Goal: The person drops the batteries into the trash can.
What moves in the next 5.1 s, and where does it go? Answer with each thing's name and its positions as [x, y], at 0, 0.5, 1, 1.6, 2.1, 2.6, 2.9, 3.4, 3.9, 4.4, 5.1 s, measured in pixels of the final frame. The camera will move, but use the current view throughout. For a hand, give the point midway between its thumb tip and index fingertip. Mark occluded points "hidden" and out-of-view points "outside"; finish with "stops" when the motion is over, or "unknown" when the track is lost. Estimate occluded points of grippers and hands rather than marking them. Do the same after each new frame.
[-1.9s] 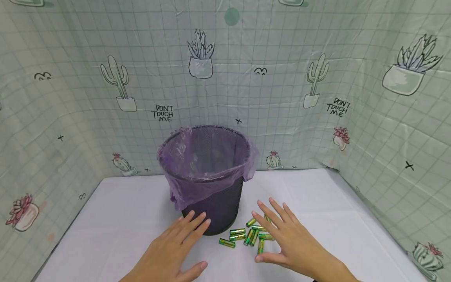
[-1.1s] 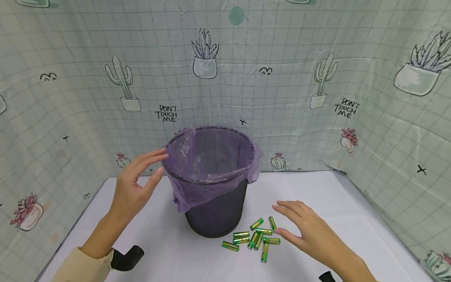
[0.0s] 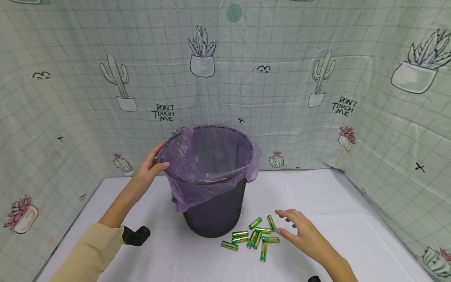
green and gold battery: [271, 223] [271, 223] [271, 223] [272, 221] [272, 222] [276, 206] [278, 190] [265, 164] [238, 151] [246, 165] hidden
right hand: [276, 219] [277, 223] [275, 228] [276, 228] [279, 227] [283, 212] [285, 197] [274, 173] [249, 161] [249, 168] [249, 169]

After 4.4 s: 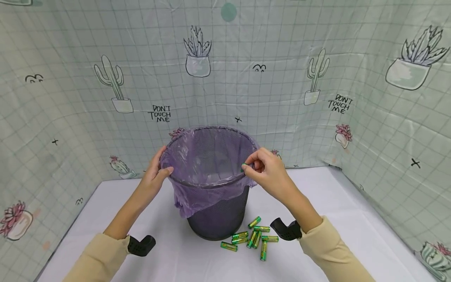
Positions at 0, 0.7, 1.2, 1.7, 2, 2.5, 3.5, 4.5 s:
green and gold battery: [270, 238] [270, 238] [270, 238] [270, 238] [270, 238] [270, 239] [272, 228] [260, 170]
right hand: [247, 168] [247, 168] [254, 173] [271, 209] [274, 230] [276, 239] [279, 228] [269, 175]

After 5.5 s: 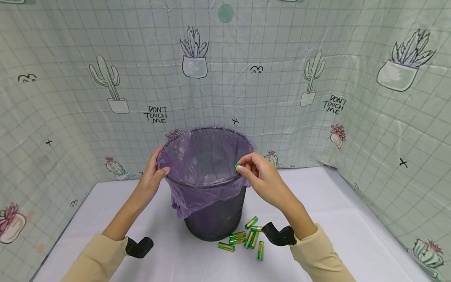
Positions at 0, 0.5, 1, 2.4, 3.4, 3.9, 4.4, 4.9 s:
right hand: [241, 168] [239, 172] [244, 176] [266, 210] [266, 223] [268, 228] stops

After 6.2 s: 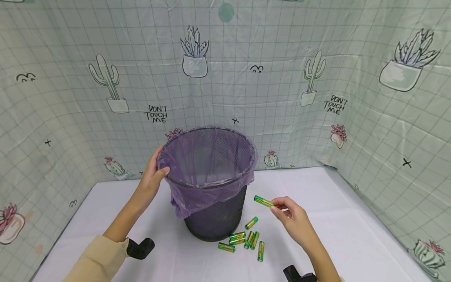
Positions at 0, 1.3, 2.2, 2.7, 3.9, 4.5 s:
green and gold battery: [264, 201] [235, 171] hidden hidden hidden hidden
right hand: [271, 204] [246, 176] [242, 175] [255, 183] [263, 215] [257, 217]

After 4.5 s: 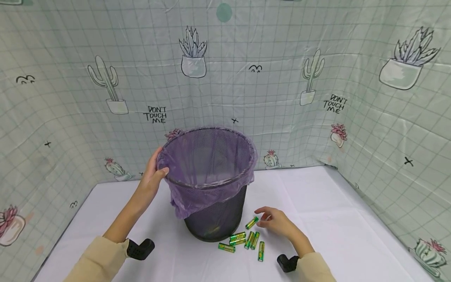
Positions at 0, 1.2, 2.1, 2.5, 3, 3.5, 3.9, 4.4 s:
green and gold battery: [252, 222] [252, 224] [254, 208] [265, 185] [261, 166] [240, 163] hidden hidden
right hand: [257, 217] [259, 223] [261, 208] [271, 189] [268, 171] [250, 168] stops

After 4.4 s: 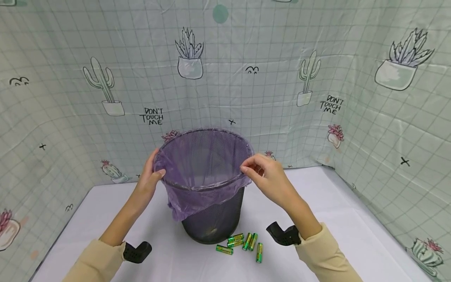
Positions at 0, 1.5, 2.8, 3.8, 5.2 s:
green and gold battery: [259, 252] [259, 252] [258, 250] [256, 243] [254, 174]
right hand: [244, 169] [260, 224] [264, 246] [263, 244] [261, 180]

